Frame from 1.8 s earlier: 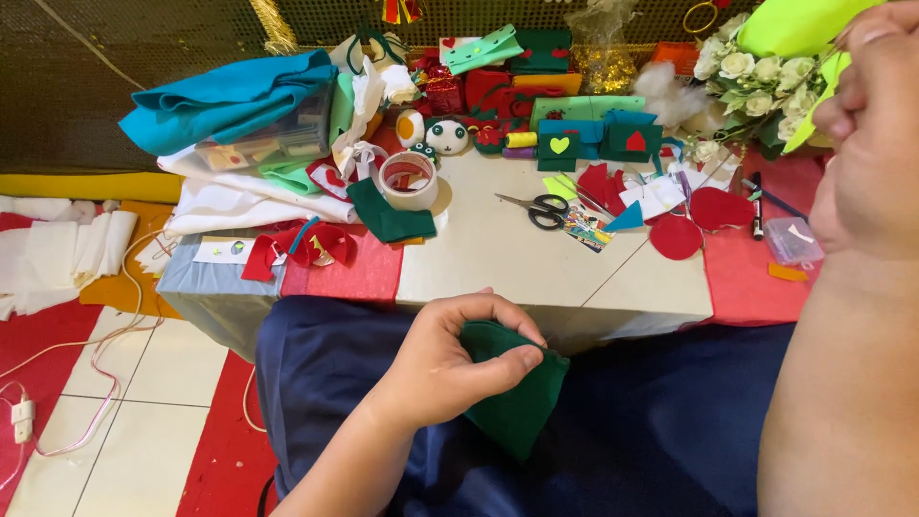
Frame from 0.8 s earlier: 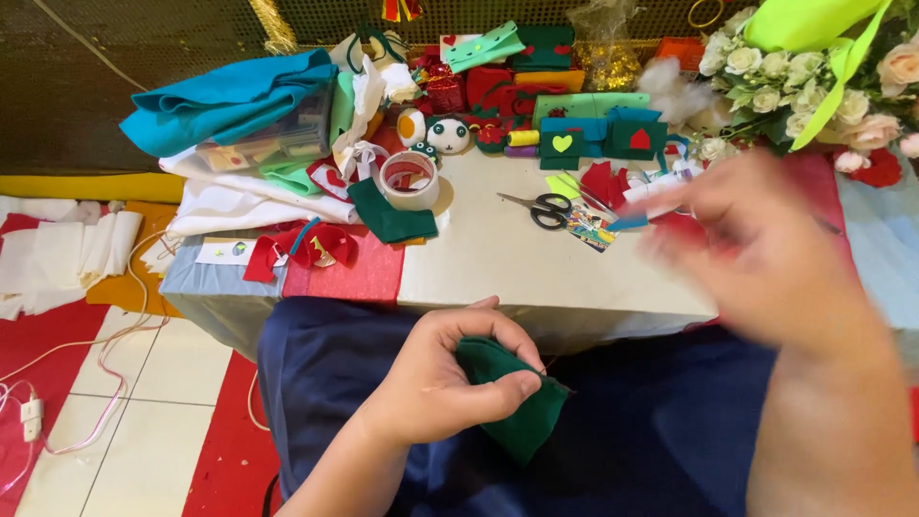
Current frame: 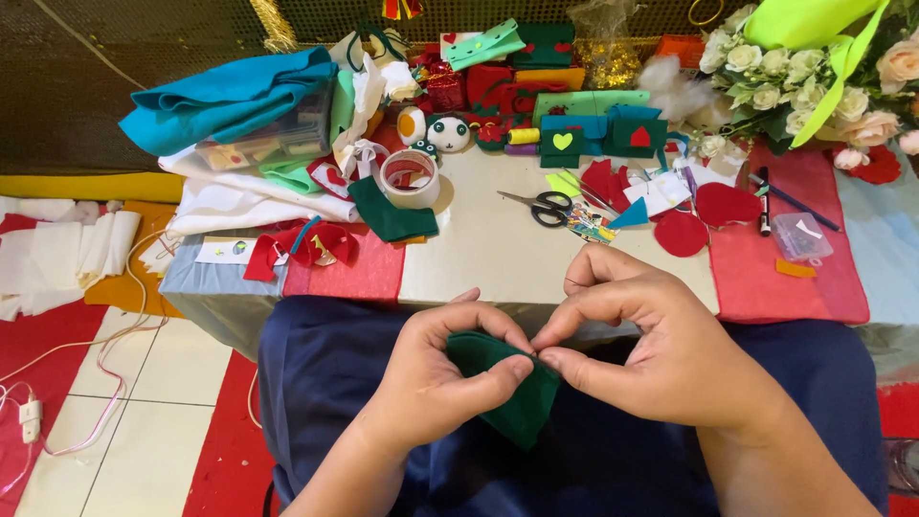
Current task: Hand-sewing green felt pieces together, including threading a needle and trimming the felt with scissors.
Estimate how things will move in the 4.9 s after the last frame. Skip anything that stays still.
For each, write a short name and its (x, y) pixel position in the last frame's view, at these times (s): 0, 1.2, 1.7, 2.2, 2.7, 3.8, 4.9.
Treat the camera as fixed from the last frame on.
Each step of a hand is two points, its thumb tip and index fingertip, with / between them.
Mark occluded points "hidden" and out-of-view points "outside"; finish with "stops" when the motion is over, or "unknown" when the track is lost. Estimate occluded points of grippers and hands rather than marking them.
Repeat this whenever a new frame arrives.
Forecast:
dark green felt piece: (495, 356) (499, 367) (503, 392) (507, 408) (503, 419) stops
dark green felt piece: (523, 405) (524, 421) (534, 439) (512, 414) (503, 424) (493, 424) (494, 424)
needle with dark red thread: (572, 284) (673, 207) (616, 230) (611, 298) (608, 409) (574, 424) (575, 423)
left hand: (518, 369)/(515, 361) (523, 387)/(523, 377) (540, 418)/(532, 408) (549, 443)/(532, 413) (550, 450)/(531, 427) stops
right hand: (560, 361)/(552, 356) (706, 205)/(704, 195) (629, 225)/(628, 224) (656, 301)/(630, 283) (636, 426)/(650, 404) (600, 447)/(615, 426) (595, 441)/(607, 418)

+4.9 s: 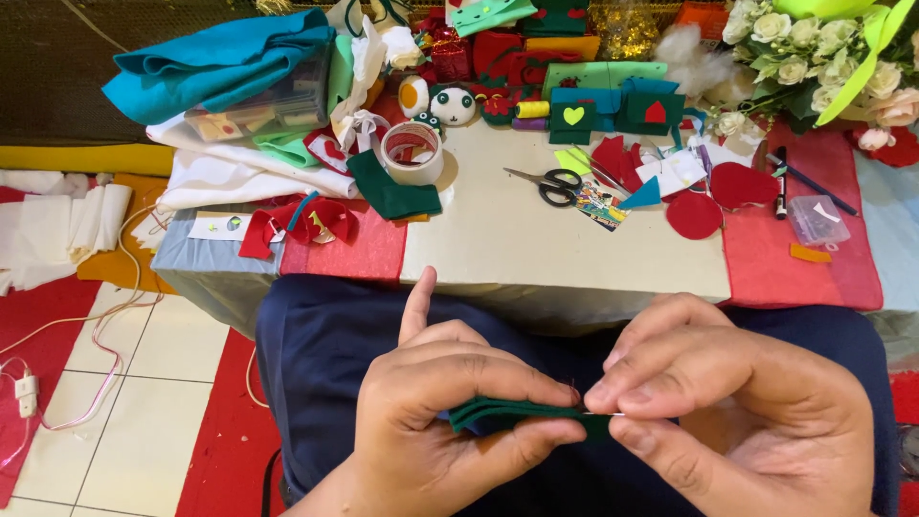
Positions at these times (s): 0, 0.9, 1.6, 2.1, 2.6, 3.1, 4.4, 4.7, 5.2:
dark green felt piece: (517, 406) (514, 403) (513, 400) (524, 394) (527, 391) (523, 389) (535, 391) (538, 402) (540, 423)
dark green felt piece: (514, 414) (511, 411) (513, 408) (527, 401) (530, 398) (523, 396) (535, 398) (538, 406) (540, 430)
needle with dark red thread: (603, 415) (599, 417) (603, 410) (710, 298) (688, 336) (655, 299) (715, 292) (711, 343) (608, 310)
left hand: (573, 440)/(551, 414) (574, 438)/(542, 388) (574, 435)/(540, 385) (560, 421)/(508, 342) (564, 413)/(520, 348) (557, 401)/(495, 380) (567, 409)/(539, 341) (580, 425)/(558, 381) (581, 461)/(526, 373)
right hand: (624, 435)/(640, 412) (617, 435)/(637, 414) (629, 428)/(646, 407) (760, 290)/(741, 272) (870, 286)/(906, 292) (589, 412)/(588, 359) (767, 367)/(753, 343) (812, 468)/(802, 452) (615, 390)/(591, 357)

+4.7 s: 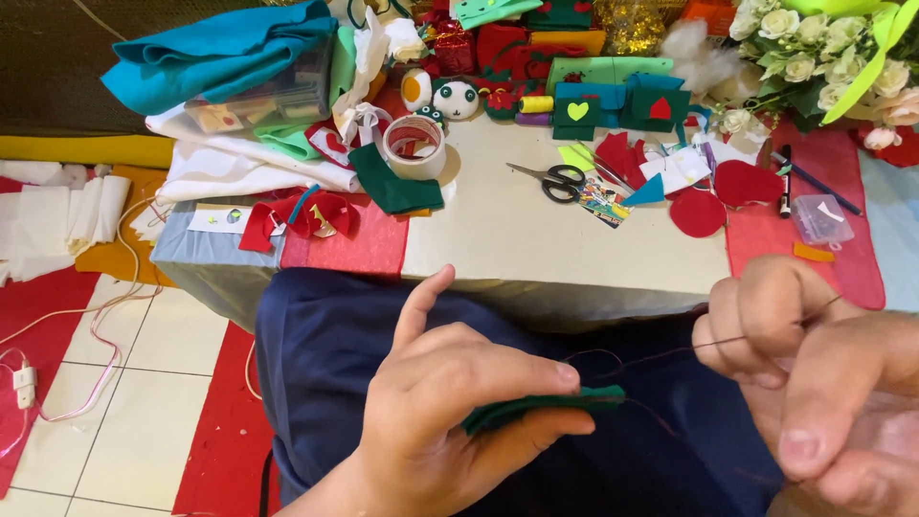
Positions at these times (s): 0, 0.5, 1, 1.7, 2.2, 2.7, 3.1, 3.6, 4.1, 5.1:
dark green felt piece: (543, 401) (546, 422) (554, 412) (582, 399) (566, 340) (594, 326) (602, 311) (547, 335) (557, 350) (571, 378)
dark green felt piece: (543, 405) (546, 429) (554, 420) (602, 424) (585, 401) (551, 418) (558, 398) (531, 395) (539, 403) (532, 436)
needle with dark red thread: (718, 342) (613, 308) (607, 338) (619, 295) (658, 281) (683, 269) (691, 258) (635, 291) (657, 282) (692, 304)
left hand: (584, 424)/(564, 379) (586, 460)/(532, 371) (571, 470)/(479, 374) (578, 424)/(537, 372) (569, 406)/(531, 398) (589, 444)/(558, 424) (565, 425)/(520, 420) (574, 415)/(572, 393) (573, 423)/(570, 403) (579, 471)/(574, 450)
right hand: (821, 468)/(810, 451) (620, 389)/(595, 355) (629, 406)/(622, 398) (590, 389)/(596, 403) (621, 360)/(630, 372) (635, 351)/(647, 355) (648, 321)/(657, 332) (616, 376)/(591, 365) (633, 375)/(613, 347) (745, 273)/(757, 247)

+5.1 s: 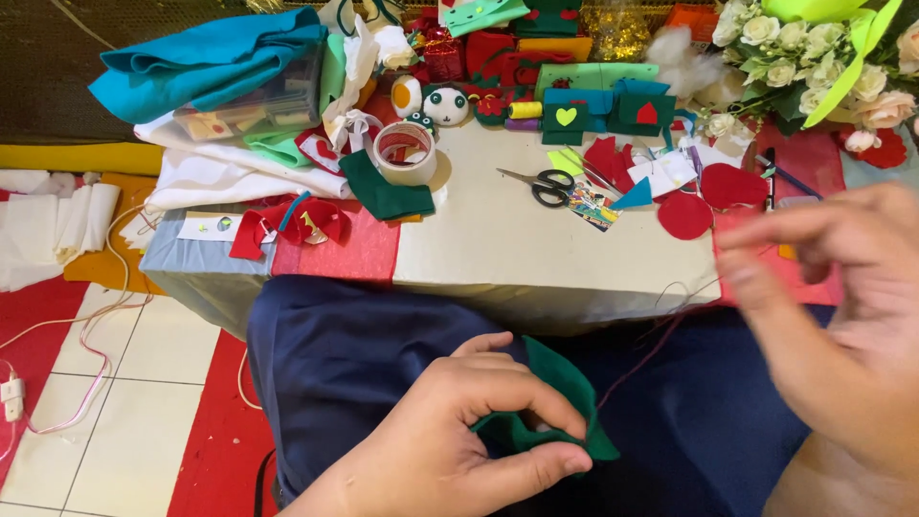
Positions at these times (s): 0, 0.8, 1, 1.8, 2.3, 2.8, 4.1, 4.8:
dark green felt piece: (563, 376) (533, 344) (528, 344) (543, 355) (451, 165) (466, 200) (456, 202) (471, 208)
dark green felt piece: (524, 434) (492, 396) (488, 396) (500, 386) (454, 181) (470, 216) (463, 227) (477, 234)
needle with dark red thread: (682, 302) (627, 331) (625, 331) (555, 269) (539, 255) (526, 242) (518, 203) (518, 203)
black-handled scissors: (543, 185) (543, 185) (543, 185) (543, 185) (543, 185) (543, 185) (510, 208) (531, 223)
left hand: (571, 468)/(566, 448) (547, 405)/(551, 392) (545, 400)/(540, 400) (540, 380)/(537, 355) (432, 161)/(405, 134) (480, 227)/(458, 195) (482, 233)/(464, 202) (494, 241)/(477, 208)
right hand: (733, 270)/(744, 245) (590, 387)/(584, 367) (584, 388)/(580, 368) (580, 341)/(580, 322) (595, 225)/(576, 211) (569, 241)/(564, 231) (535, 290)/(558, 248) (553, 284)/(577, 270)

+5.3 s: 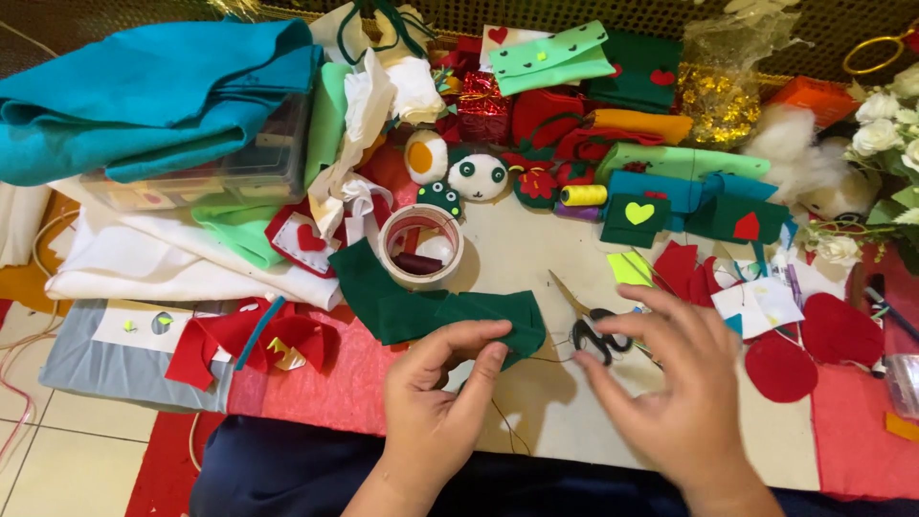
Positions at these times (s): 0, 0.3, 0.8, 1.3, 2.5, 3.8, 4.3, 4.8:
dark green felt piece: (485, 313) (526, 332) (537, 339) (525, 325) (607, 497) (449, 288) (453, 291) (459, 292)
dark green felt piece: (511, 342) (526, 362) (521, 366) (516, 353) (503, 506) (489, 354) (499, 348) (502, 350)
black-handled scissors: (589, 325) (589, 325) (589, 325) (589, 325) (589, 325) (602, 318) (667, 286) (729, 280)
left hand: (502, 357)/(504, 333) (495, 356)/(496, 327) (567, 407)/(532, 324) (520, 370)/(517, 352) (529, 448)/(528, 456) (466, 365)/(456, 312) (473, 365)/(438, 324) (480, 362)/(444, 323)
right hand: (584, 368)/(598, 336) (582, 365)/(578, 340) (579, 376)/(577, 351) (613, 378)/(660, 269) (597, 441)/(584, 451) (608, 344)/(630, 324) (660, 316)/(661, 309) (727, 293)/(707, 263)

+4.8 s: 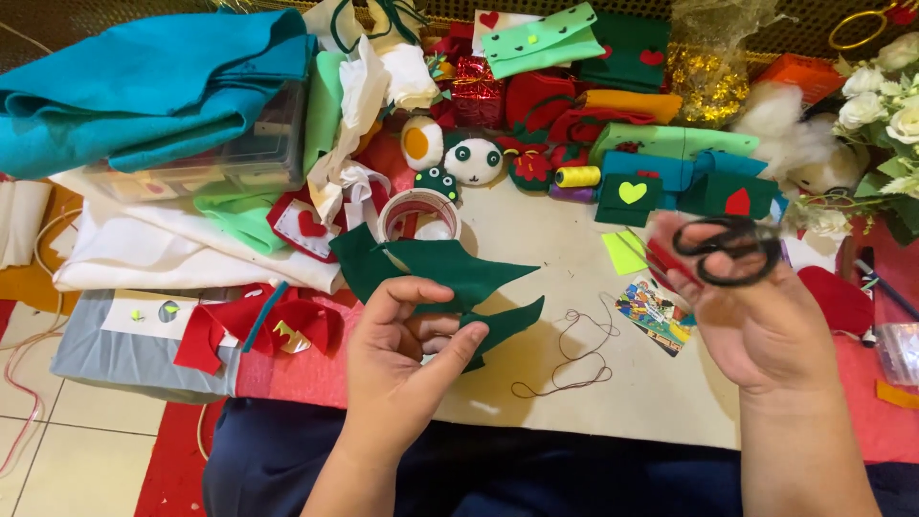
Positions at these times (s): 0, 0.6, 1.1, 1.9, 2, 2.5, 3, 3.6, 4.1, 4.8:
dark green felt piece: (457, 271) (522, 320) (579, 374) (577, 376) (577, 376) (551, 310) (486, 279) (489, 258) (488, 258) (409, 251)
dark green felt piece: (500, 326) (527, 382) (533, 431) (535, 435) (535, 435) (534, 412) (529, 429) (537, 432) (540, 436) (529, 430)
black-handled scissors: (718, 250) (639, 418) (610, 445) (604, 441) (604, 440) (644, 394) (635, 391) (614, 382) (607, 385) (601, 385)
left hand: (478, 338)/(443, 301) (515, 411)/(517, 335) (530, 457)/(555, 375) (530, 461)/(556, 377) (528, 462)/(555, 375) (533, 441)/(531, 316) (486, 360)/(459, 270) (528, 395)/(499, 268) (509, 407)/(498, 270) (415, 305)/(361, 241)
right hand: (717, 266)/(698, 237) (678, 497)/(655, 399) (654, 501)/(606, 406) (640, 501)/(607, 404) (639, 498)/(609, 407) (620, 483)/(609, 373) (560, 422)/(607, 355) (554, 418)/(595, 349) stops

